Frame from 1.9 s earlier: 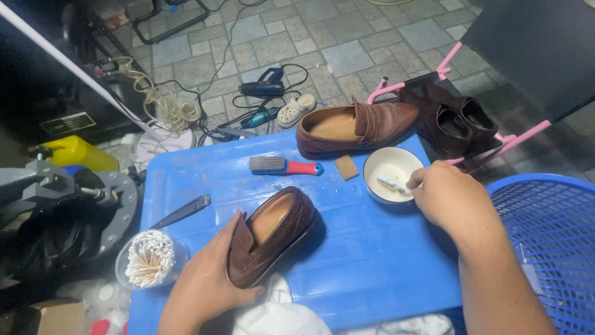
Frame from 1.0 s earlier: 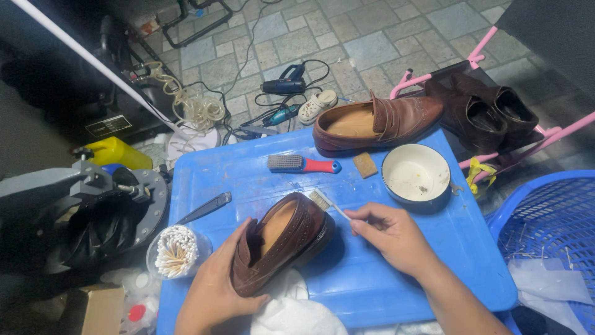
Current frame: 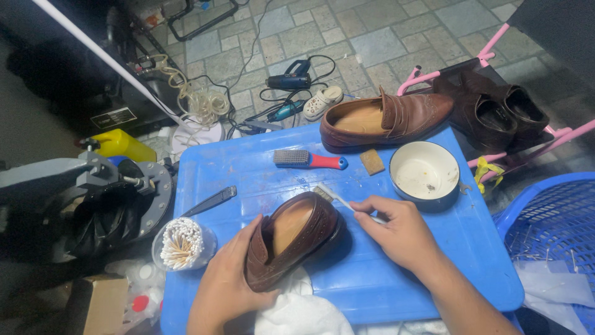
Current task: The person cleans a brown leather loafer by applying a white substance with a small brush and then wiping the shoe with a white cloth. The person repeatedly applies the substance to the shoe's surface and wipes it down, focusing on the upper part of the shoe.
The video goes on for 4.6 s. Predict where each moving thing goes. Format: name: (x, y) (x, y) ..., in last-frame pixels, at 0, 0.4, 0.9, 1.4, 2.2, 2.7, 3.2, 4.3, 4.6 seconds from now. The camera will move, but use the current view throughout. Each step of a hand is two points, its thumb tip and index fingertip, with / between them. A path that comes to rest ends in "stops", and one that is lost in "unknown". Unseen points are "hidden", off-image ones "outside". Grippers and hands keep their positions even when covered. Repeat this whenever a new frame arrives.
brown leather loafer: (293, 241) (292, 236) (294, 240) (290, 231) (280, 246) (269, 251) (277, 249) (287, 226) (288, 230)
small white toothbrush: (348, 206) (341, 229) (350, 210) (350, 213) (419, 178) (426, 179) (363, 213) (339, 221) (343, 215)
left hand: (276, 294)/(258, 215) (274, 292)/(257, 209) (277, 294)/(261, 215) (273, 288)/(256, 208) (270, 290)/(235, 223) (271, 289)/(219, 236) (268, 281)/(228, 233) (273, 276)/(249, 207) (273, 283)/(258, 207)
right hand: (358, 216)/(354, 207) (356, 241)/(352, 231) (362, 222)/(359, 213) (356, 229)/(354, 222) (431, 196)/(431, 181) (440, 186)/(437, 179) (380, 228)/(373, 216) (349, 236)/(348, 225) (350, 227)/(351, 218)

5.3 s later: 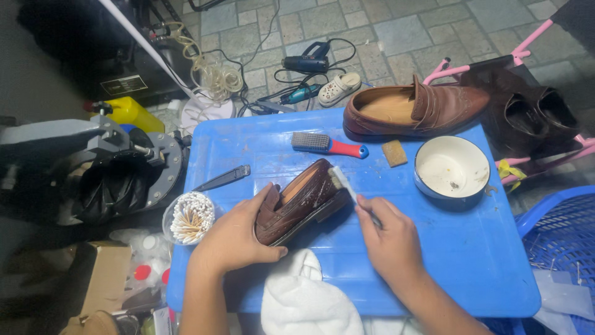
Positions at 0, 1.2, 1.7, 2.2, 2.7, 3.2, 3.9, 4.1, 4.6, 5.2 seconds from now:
brown leather loafer: (297, 207) (298, 213) (300, 228) (304, 229) (303, 229) (299, 229) (300, 215) (301, 216) (303, 215) (299, 196)
small white toothbrush: (353, 195) (355, 188) (364, 201) (362, 209) (363, 212) (362, 215) (363, 211) (443, 188) (455, 187) (334, 207)
left hand: (279, 256)/(267, 186) (279, 267)/(271, 186) (278, 282)/(271, 200) (281, 282)/(274, 198) (278, 284)/(275, 196) (277, 283)/(272, 199) (281, 270)/(272, 190) (287, 270)/(272, 189) (283, 268)/(274, 190) (294, 247)/(270, 184)
right hand: (357, 211)/(358, 206) (367, 204)/(366, 195) (374, 220)/(371, 212) (371, 222)/(370, 212) (370, 224)/(371, 215) (371, 230)/(370, 221) (367, 228)/(368, 220) (452, 205)/(457, 190) (460, 192)/(467, 191) (343, 217)/(343, 205)

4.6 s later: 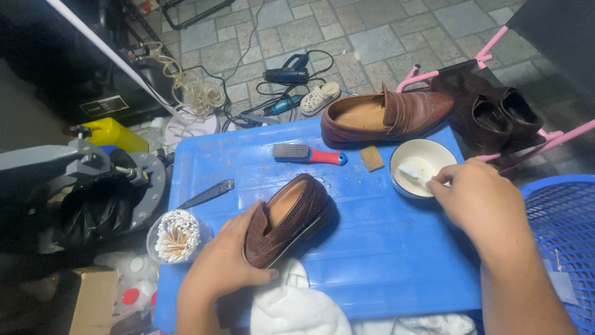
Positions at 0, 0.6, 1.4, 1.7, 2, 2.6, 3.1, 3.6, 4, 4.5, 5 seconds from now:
brown leather loafer: (286, 222) (281, 204) (292, 218) (293, 220) (293, 221) (289, 212) (292, 215) (294, 203) (293, 201) stops
small white toothbrush: (429, 182) (315, 211) (346, 191) (349, 195) (350, 200) (320, 227) (434, 179) (360, 189) (320, 212) (332, 193) (302, 233)
left hand: (271, 276)/(257, 200) (279, 255)/(252, 195) (275, 274)/(263, 198) (276, 276)/(265, 200) (274, 278)/(267, 198) (275, 266)/(260, 198) (279, 268)/(265, 198) (282, 255)/(269, 197) (286, 251)/(269, 197) (286, 249)/(270, 195) (286, 247)/(266, 193)
right hand: (433, 187)/(440, 185) (324, 221)/(323, 209) (356, 205)/(356, 195) (358, 210)/(357, 199) (359, 211)/(359, 202) (333, 245)/(332, 235) (442, 184)/(443, 178) (374, 204)/(375, 191) (332, 224)/(330, 213) (336, 208)/(335, 199) (314, 244)/(314, 238)

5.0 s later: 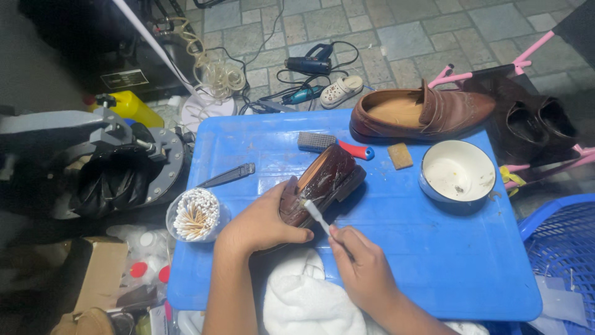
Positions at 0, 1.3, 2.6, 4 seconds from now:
brown leather loafer: (318, 189) (323, 202) (324, 202) (300, 201)
small white toothbrush: (325, 226) (379, 190) (373, 179) (461, 175)
left hand: (308, 238)/(290, 180) (304, 257)/(294, 185) (318, 259)/(286, 182) (311, 255)/(250, 200)
right hand: (337, 238)/(336, 233) (385, 208)/(387, 197) (378, 195)/(380, 190) (474, 187)/(476, 176)

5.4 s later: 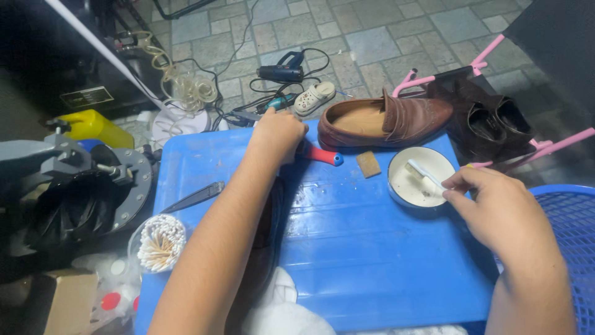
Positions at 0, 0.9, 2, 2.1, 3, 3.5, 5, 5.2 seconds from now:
brown leather loafer: (263, 242) (263, 242) (273, 214) (274, 214) (266, 213) (268, 199) (275, 202) (272, 202)
small white toothbrush: (437, 183) (424, 190) (329, 197) (326, 194) (304, 190) (320, 216) (297, 261) (307, 243)
red and blue handled brush: (309, 152) (217, 147) (213, 143) stops
left hand: (287, 147)/(297, 138) (201, 160)/(199, 144) (232, 164)/(274, 185) (236, 164)/(281, 183) (262, 274)/(234, 249) (250, 277)/(241, 243) (259, 271)/(251, 242) (263, 268)/(250, 243)
right hand: (448, 193)/(450, 182) (441, 198)/(441, 191) (346, 214)/(340, 200) (340, 208)/(334, 194) (321, 208)/(314, 194) (330, 241)/(324, 225) (314, 275)/(306, 260) (321, 260)/(314, 247)

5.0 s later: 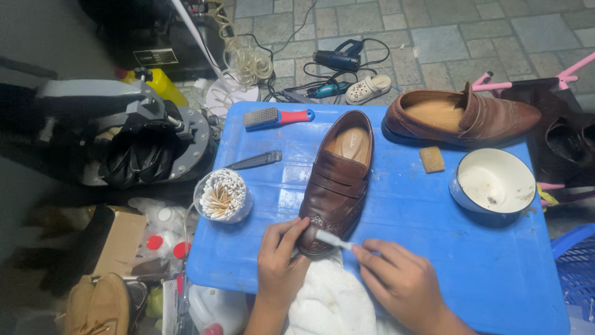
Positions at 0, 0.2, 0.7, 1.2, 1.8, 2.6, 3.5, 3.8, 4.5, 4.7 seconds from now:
brown leather loafer: (337, 182) (333, 182) (330, 180) (337, 186) (331, 188) (347, 193) (348, 191) (349, 192) (349, 198) (348, 198)
small white toothbrush: (348, 246) (360, 230) (369, 219) (388, 174) (523, 189) (363, 234) (334, 265) (336, 266) (381, 209) (387, 210)
left hand: (305, 248)/(304, 218) (309, 246)/(302, 219) (301, 241)/(291, 216) (291, 244)/(287, 217) (300, 248)/(287, 223) (302, 250)/(309, 229) (299, 250)/(297, 237) (299, 249)/(297, 236) (303, 251)/(305, 232) (302, 252)/(306, 233)
right hand: (363, 262)/(358, 246) (372, 249)/(367, 235) (380, 236)/(375, 223) (397, 195)/(395, 183) (542, 205)/(533, 196) (386, 249)/(379, 234) (356, 278)/(348, 264) (355, 279)/(350, 264) (391, 232)/(388, 218) (400, 227)/(396, 213)

